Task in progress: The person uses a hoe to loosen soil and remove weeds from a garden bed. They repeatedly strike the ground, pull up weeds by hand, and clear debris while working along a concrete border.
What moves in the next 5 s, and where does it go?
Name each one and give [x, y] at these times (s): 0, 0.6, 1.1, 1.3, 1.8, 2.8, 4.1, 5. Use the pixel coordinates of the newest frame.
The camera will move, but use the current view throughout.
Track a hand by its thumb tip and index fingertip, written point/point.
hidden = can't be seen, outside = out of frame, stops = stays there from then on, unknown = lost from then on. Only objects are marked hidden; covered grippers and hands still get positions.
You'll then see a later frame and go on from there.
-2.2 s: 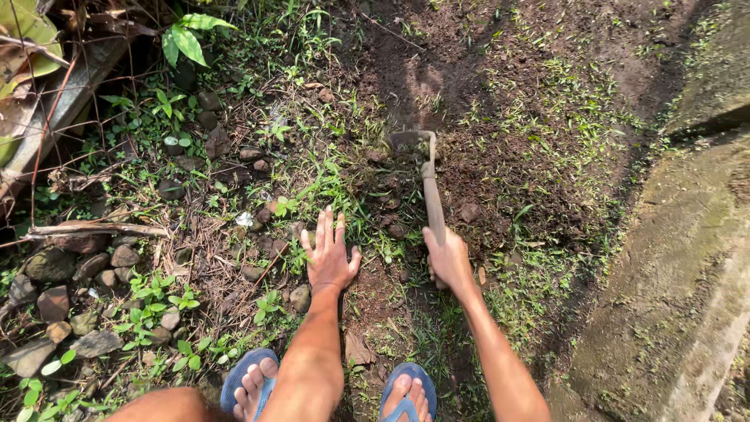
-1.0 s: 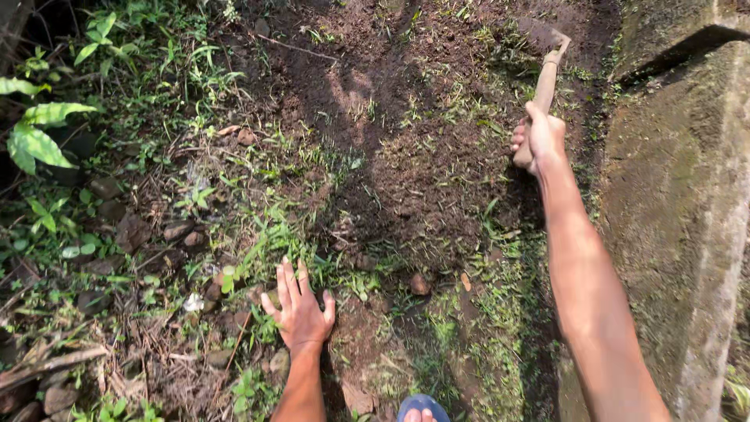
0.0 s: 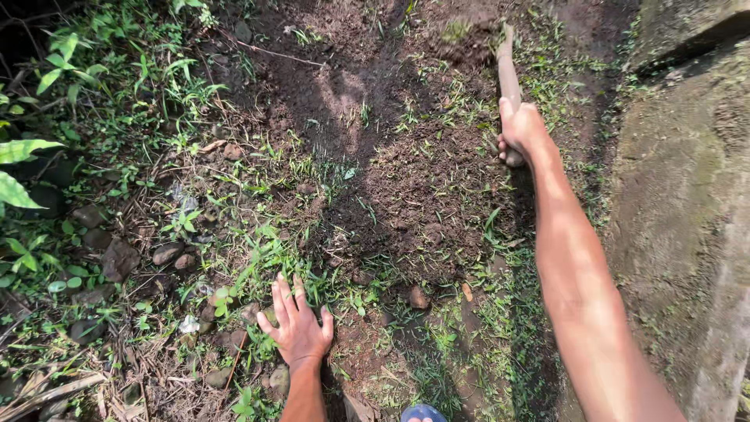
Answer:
hand hoe with wooden handle: [507, 73] [507, 183] [575, 119] [586, 39] [563, 32] [543, 184] [590, 68] [568, 201]
left hand: [323, 309]/[293, 279] [323, 296]/[292, 265] [322, 302]/[293, 274] [322, 310]/[294, 281] [318, 319]/[289, 290] [322, 293]/[292, 265] [318, 314]/[290, 285] [322, 294]/[294, 265]
right hand: [501, 98]/[502, 126] [503, 231]/[506, 236] [547, 181]/[554, 188] [559, 87]/[562, 98] [543, 65]/[541, 82] [528, 226]/[529, 237] [570, 106]/[567, 129] [547, 240]/[544, 253]

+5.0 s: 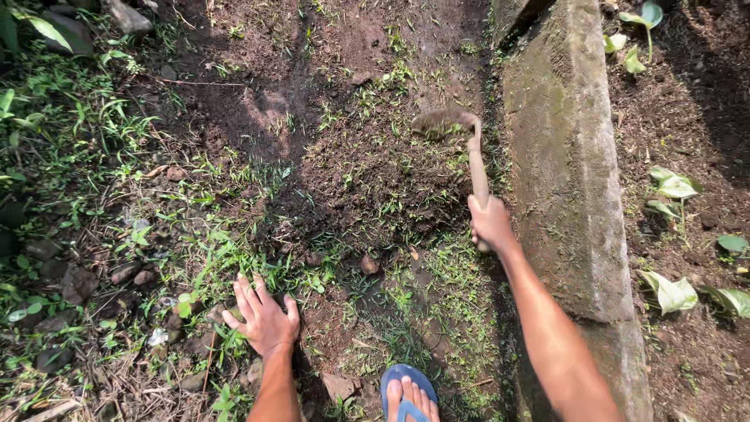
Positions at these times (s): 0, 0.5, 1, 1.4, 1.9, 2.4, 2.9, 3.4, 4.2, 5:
hand hoe with wooden handle: [476, 161] [474, 188] [419, 40] [410, 44] [418, 89] [429, 174] [433, 108] [385, 92] [412, 193] [417, 92]
left hand: [287, 295]/[254, 273] [341, 239]/[295, 200] [351, 255]/[297, 208] [353, 258]/[299, 216] [350, 252]/[294, 206] [351, 245]/[296, 198] [346, 251]/[297, 200] [346, 256]/[297, 204] [343, 246]/[294, 195] [346, 253]/[296, 202]
right hand: [469, 197]/[471, 210] [473, 242]/[488, 233] [415, 86]/[424, 83] [403, 78]/[406, 79] [416, 129]/[421, 134] [444, 231]/[447, 219] [436, 171]/[443, 162] [384, 130]/[389, 136] [428, 244]/[435, 233] [418, 139]/[423, 138]

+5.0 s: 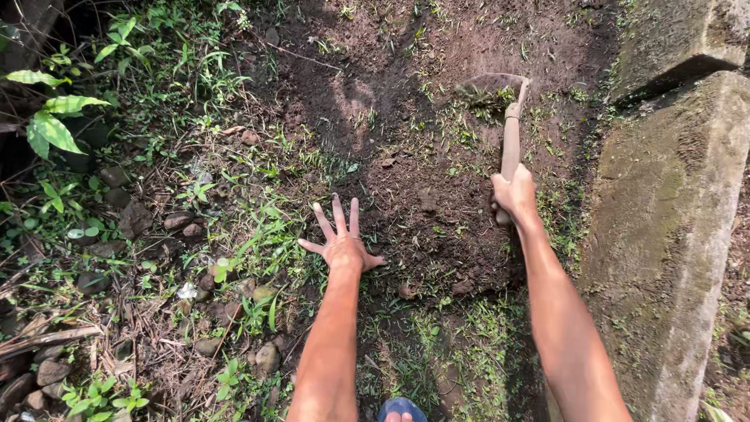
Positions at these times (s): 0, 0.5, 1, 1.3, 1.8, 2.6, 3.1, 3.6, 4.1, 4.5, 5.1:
hand hoe with wooden handle: [512, 125] [493, 200] [487, 59] [469, 64] [474, 126] [472, 139] [468, 240] [517, 287] [506, 278] [507, 278] [516, 287]
left hand: [387, 265]/[353, 199] [386, 264]/[354, 196] [386, 268]/[354, 200] [387, 273]/[355, 205] [385, 269]/[353, 201] [386, 265]/[353, 199] [379, 257]/[347, 192] [370, 271]/[353, 239] [254, 271]/[235, 259] [247, 274]/[223, 265] [152, 207]/[119, 202]
right hand: [496, 174]/[501, 174] [505, 262]/[510, 245] [478, 115]/[482, 116] [455, 106]/[456, 112] [483, 182]/[487, 179] [476, 188]/[481, 189] [471, 302]/[485, 298] [478, 340]/[486, 343] [475, 326]/[482, 334] [476, 324]/[481, 332] [480, 345]/[488, 346]

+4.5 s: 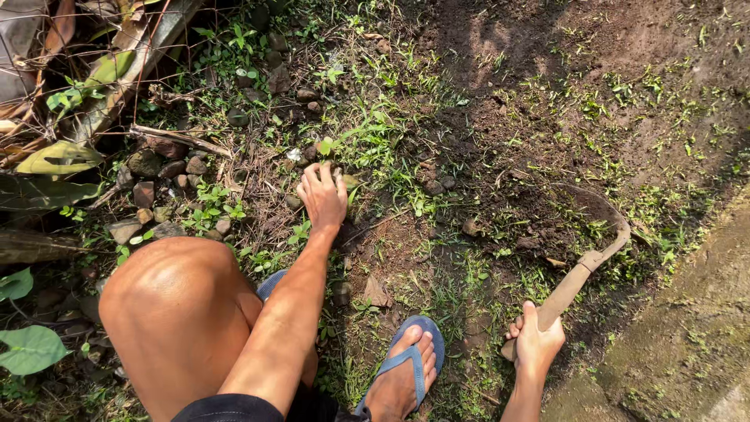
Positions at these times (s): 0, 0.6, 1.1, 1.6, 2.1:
hand hoe with wooden handle: [582, 270] [591, 277] [600, 245] [566, 265] [561, 267]
rough dark brown stone: [279, 79] [279, 79] [488, 192] [580, 204] [577, 200]
left hand: [341, 171]/[326, 156] [293, 88]/[272, 75] [488, 205]/[488, 184] [585, 217]/[575, 193] [583, 211]/[563, 198]
right hand: [529, 302]/[531, 312] [527, 317]/[535, 321] [527, 291]/[540, 294] [512, 314]/[524, 316] [515, 320]/[530, 320]

